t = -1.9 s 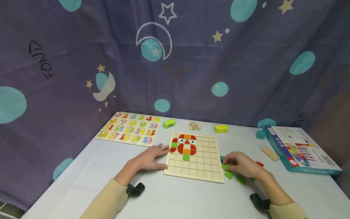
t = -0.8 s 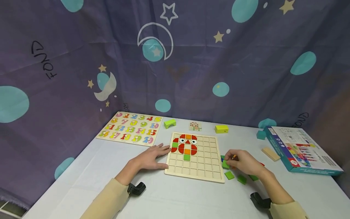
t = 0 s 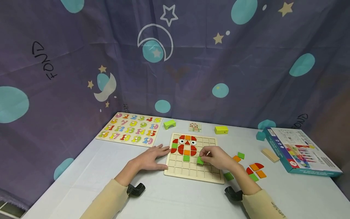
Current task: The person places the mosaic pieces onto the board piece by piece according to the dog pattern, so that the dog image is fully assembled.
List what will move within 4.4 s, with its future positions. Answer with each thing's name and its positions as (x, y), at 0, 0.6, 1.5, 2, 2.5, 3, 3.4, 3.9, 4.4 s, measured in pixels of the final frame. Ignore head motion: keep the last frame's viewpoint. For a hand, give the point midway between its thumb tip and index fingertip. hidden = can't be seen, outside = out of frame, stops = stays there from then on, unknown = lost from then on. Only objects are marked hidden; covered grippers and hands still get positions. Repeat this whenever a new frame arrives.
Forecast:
green square tile: (200, 161) (186, 163) stops
right hand: (205, 159) (191, 161) (196, 159) (215, 157) (229, 168) (230, 175) (232, 178) (232, 175) (230, 170)

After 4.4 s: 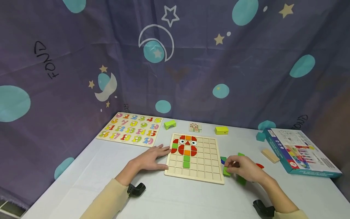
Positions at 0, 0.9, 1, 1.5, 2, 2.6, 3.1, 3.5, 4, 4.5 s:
green square tile: (226, 172) (204, 167) (201, 167) (188, 170) stops
right hand: (230, 171) (208, 166) (205, 166) (192, 168) (189, 170) (192, 167) (206, 158) (223, 159) (234, 163) (237, 167)

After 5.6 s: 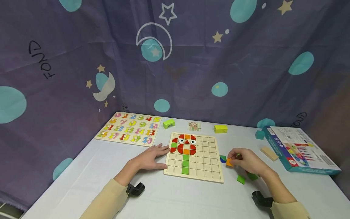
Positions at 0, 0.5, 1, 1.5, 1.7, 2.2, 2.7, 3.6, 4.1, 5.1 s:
orange square tile: (229, 162) (212, 158) (196, 156) (193, 159) stops
right hand: (233, 162) (217, 157) (201, 156) (198, 157) (198, 158) (203, 154) (221, 150) (239, 157) stops

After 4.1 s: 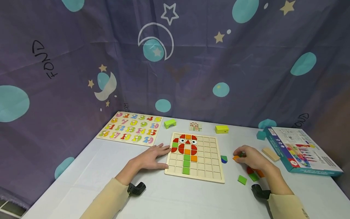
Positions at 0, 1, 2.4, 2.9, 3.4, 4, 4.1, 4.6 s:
orange square tile: (236, 158) (235, 160) (203, 159) (195, 163) stops
right hand: (240, 159) (238, 159) (207, 158) (199, 162) (198, 164) (205, 158) (208, 157) (227, 152)

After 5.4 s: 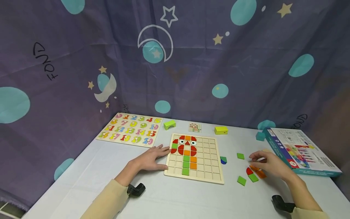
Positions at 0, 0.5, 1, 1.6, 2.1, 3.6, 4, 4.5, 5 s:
orange square tile: (254, 168) (253, 166) (254, 166) (250, 163) (235, 162) (201, 160) stops
right hand: (255, 163) (257, 167) (257, 166) (255, 163) (239, 161) (204, 159) (204, 160) (214, 157) (236, 159)

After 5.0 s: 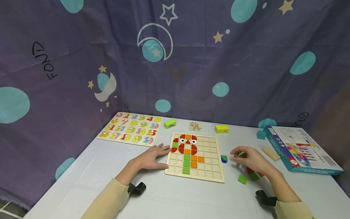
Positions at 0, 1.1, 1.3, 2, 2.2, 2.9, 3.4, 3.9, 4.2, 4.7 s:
orange square tile: hidden (260, 173) (260, 172) (261, 172) (261, 172) (262, 172) (259, 171) (243, 163) (227, 159) (206, 161)
right hand: (236, 158) (264, 169) (264, 170) (265, 172) (264, 173) (265, 172) (264, 169) (247, 162) (232, 158) (210, 160)

